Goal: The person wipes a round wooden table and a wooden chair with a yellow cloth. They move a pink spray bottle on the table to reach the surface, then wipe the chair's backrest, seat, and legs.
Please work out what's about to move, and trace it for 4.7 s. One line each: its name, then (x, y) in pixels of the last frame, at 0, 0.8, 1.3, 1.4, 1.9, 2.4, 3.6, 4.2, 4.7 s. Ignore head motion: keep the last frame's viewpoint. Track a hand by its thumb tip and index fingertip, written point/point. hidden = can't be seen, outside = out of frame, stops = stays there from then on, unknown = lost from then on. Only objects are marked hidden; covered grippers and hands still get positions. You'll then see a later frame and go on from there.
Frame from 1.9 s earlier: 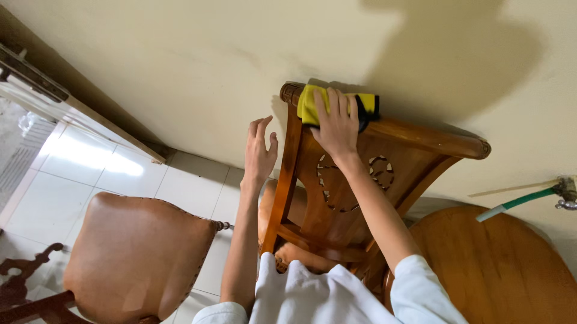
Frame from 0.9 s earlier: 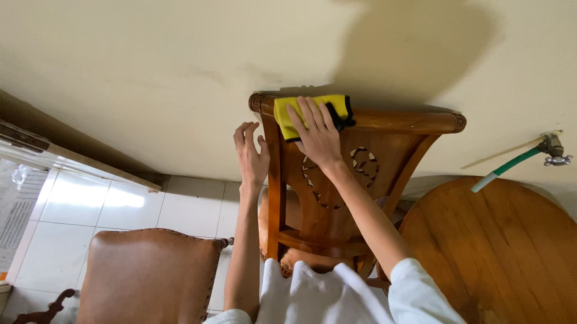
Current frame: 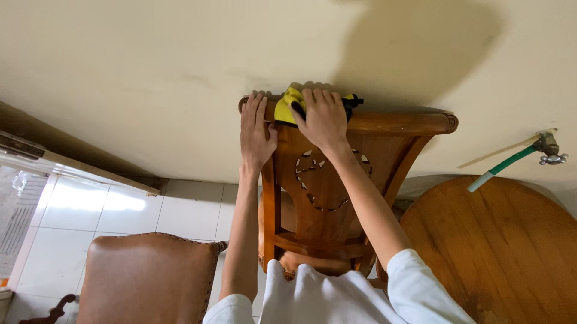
yellow cloth with black trim: (312, 107) (332, 114) (339, 115) (340, 116) (348, 112) (355, 106) (368, 110) (426, 116) (430, 124)
left hand: (267, 127)/(263, 97) (271, 125)/(263, 93) (271, 124)/(261, 93) (270, 120)/(263, 90) (293, 114)/(296, 92) (289, 116)/(293, 95) (309, 114)/(308, 98) (368, 124)/(372, 107) (380, 124)/(384, 108)
right hand: (293, 111)/(308, 96) (303, 123)/(317, 101) (316, 121)/(327, 102) (315, 123)/(328, 103) (322, 119)/(336, 96) (332, 112)/(348, 94) (356, 114)/(365, 99) (416, 121)/(424, 108) (412, 130)/(432, 112)

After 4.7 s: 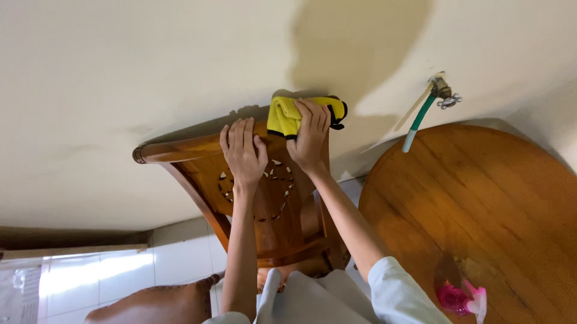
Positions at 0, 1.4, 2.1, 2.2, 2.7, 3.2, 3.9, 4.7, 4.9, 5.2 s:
yellow cloth with black trim: (305, 116) (304, 114) (290, 125) (288, 119) (284, 133) (254, 130) (238, 140) (226, 144) (222, 137) (211, 139)
left hand: (254, 136)/(250, 120) (258, 143)/(248, 119) (255, 145)/(244, 123) (256, 144)/(244, 123) (203, 161)/(186, 142) (192, 165)/(176, 146) (196, 172)/(178, 151) (180, 177)/(155, 156) (181, 177)/(154, 155) (173, 182)/(148, 158)
right hand: (294, 127)/(299, 105) (289, 120)/(294, 100) (261, 137)/(279, 113) (271, 132)/(275, 108) (260, 144)/(271, 122) (237, 144)/(237, 122) (215, 153)/(218, 132) (202, 156)/(204, 137) (198, 149)/(206, 132) (196, 156)/(186, 134)

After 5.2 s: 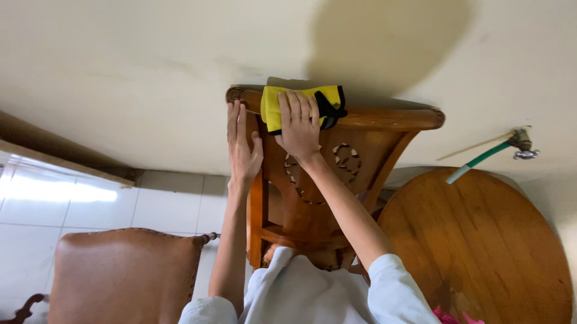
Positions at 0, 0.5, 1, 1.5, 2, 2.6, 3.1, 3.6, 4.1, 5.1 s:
yellow cloth with black trim: (302, 107) (269, 94) (357, 107) (352, 110) (398, 110) (346, 113) (362, 111) (305, 105) (304, 97) (328, 111)
left hand: (252, 135)/(242, 104) (240, 135)/(230, 106) (245, 135)/(237, 108) (267, 124)/(264, 94) (299, 122)/(301, 98) (295, 124)/(304, 95) (254, 124)/(253, 91) (244, 128)/(238, 90) (246, 140)/(234, 104) (256, 150)/(252, 120)
right hand: (277, 118)/(284, 93) (260, 109)/(249, 84) (326, 115)/(349, 92) (329, 123)/(345, 94) (391, 122)/(406, 99) (326, 128)/(340, 99) (341, 120)/(356, 97) (278, 118)/(290, 94) (274, 113)/(289, 80) (299, 126)/(314, 103)

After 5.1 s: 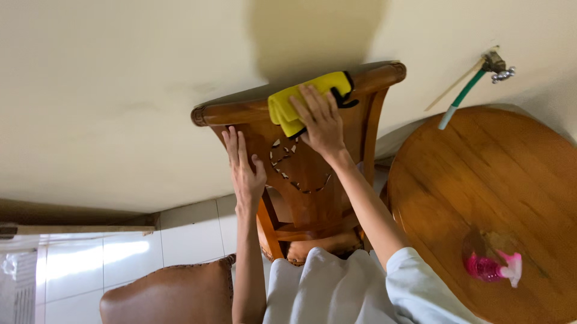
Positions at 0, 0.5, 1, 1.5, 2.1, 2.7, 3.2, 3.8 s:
yellow cloth with black trim: (310, 102) (376, 82) (387, 101) (384, 98) (372, 125) (373, 129) (380, 112) (378, 112)
left hand: (251, 158)/(239, 130) (308, 136)/(314, 107) (381, 102)/(384, 78) (372, 103)/(380, 83) (370, 104)/(383, 78) (375, 106)/(382, 79) (376, 102)/(387, 81) (355, 123)/(364, 107)
right hand: (286, 124)/(295, 98) (365, 97)/(392, 74) (365, 104)/(380, 94) (352, 108)/(379, 92) (344, 124)/(367, 117) (352, 134)/(372, 121) (355, 119)/(379, 105) (364, 120)/(388, 105)

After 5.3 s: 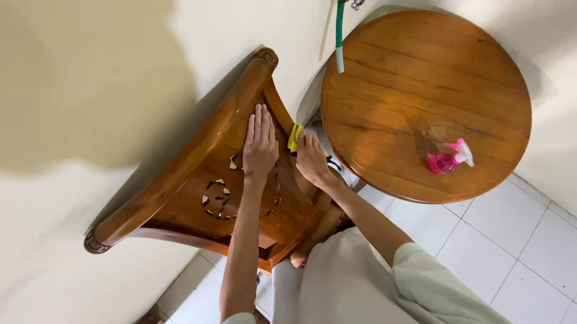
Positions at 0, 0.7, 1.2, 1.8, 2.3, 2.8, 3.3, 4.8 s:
yellow cloth with black trim: (300, 140) (288, 125) (277, 102) (275, 104) (285, 121) (294, 134) (280, 114) (294, 126)
right hand: (302, 152)/(303, 132) (296, 144)/(292, 116) (292, 115)/(282, 92) (293, 116)/(281, 94) (296, 130)/(287, 110) (302, 136)/(295, 123) (290, 122)/(284, 106) (308, 133)/(296, 119)

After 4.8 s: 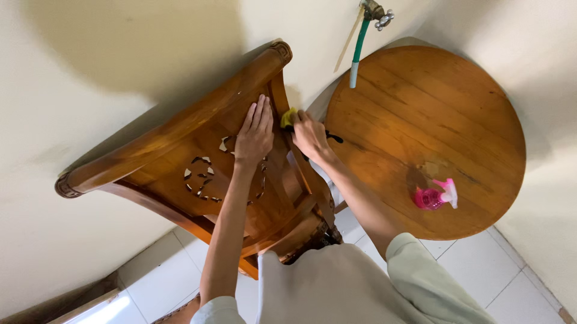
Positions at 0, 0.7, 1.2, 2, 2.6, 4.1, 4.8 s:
yellow cloth with black trim: (291, 120) (291, 123) (296, 139) (294, 137) (292, 139) (294, 149) (287, 132)
right hand: (302, 130)/(295, 113) (295, 137)/(294, 117) (290, 149)/(299, 130) (291, 153)/(298, 128) (292, 158)/(299, 131) (292, 165)/(300, 140) (288, 150)/(293, 124)

